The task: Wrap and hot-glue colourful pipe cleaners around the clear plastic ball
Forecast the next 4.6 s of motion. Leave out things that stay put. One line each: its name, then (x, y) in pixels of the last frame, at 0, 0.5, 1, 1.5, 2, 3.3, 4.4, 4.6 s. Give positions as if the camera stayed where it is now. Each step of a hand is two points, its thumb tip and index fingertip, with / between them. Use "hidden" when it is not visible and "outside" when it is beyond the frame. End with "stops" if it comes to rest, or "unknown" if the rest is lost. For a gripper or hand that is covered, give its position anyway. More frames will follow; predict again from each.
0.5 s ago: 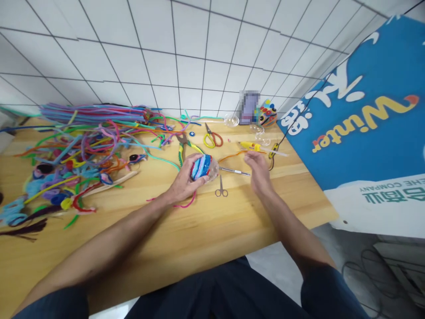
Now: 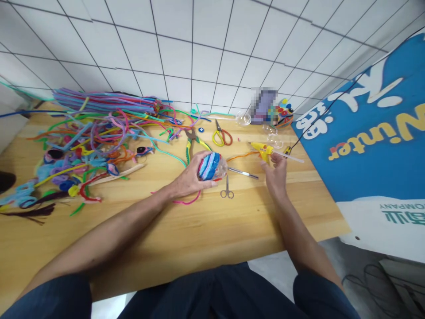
yellow hot glue gun: (263, 150) (262, 155) (260, 163) (242, 179) (242, 179) (238, 182) (244, 177) (243, 179)

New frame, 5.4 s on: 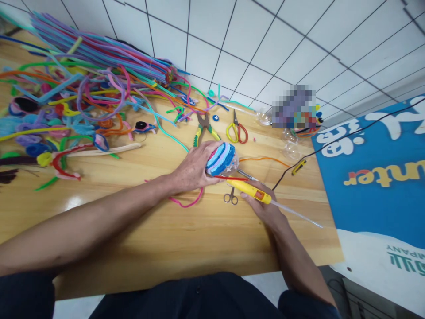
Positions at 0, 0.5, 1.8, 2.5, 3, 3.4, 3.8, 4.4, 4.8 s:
yellow hot glue gun: (251, 191) (251, 191) (252, 190) (255, 191) (254, 191) (250, 192) (252, 192) (259, 190) (262, 189)

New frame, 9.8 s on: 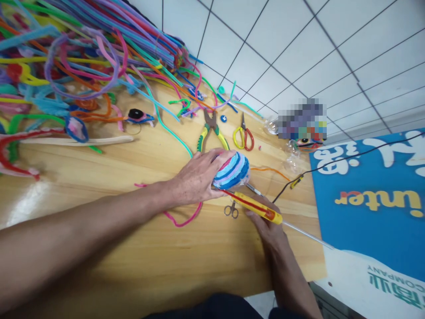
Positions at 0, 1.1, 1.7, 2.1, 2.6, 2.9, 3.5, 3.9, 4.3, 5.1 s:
yellow hot glue gun: (259, 208) (263, 208) (262, 206) (264, 207) (265, 207) (262, 206) (271, 201) (267, 201) stops
right hand: (247, 209)/(246, 207) (248, 208)/(247, 208) (248, 207)/(247, 204) (249, 207)/(249, 202) (249, 206)/(248, 204) (248, 207)/(247, 205) (255, 203)/(254, 203) (254, 203)/(253, 204) stops

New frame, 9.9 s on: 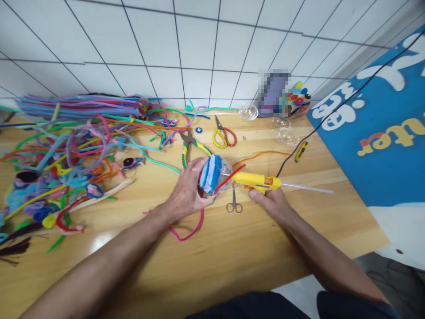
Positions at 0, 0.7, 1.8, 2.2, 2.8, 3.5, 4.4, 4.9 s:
right hand: (245, 190)/(246, 192) (255, 184)/(247, 192) (252, 189)/(256, 205) (254, 190)/(257, 204) (254, 190)/(260, 205) (253, 190)/(251, 202) stops

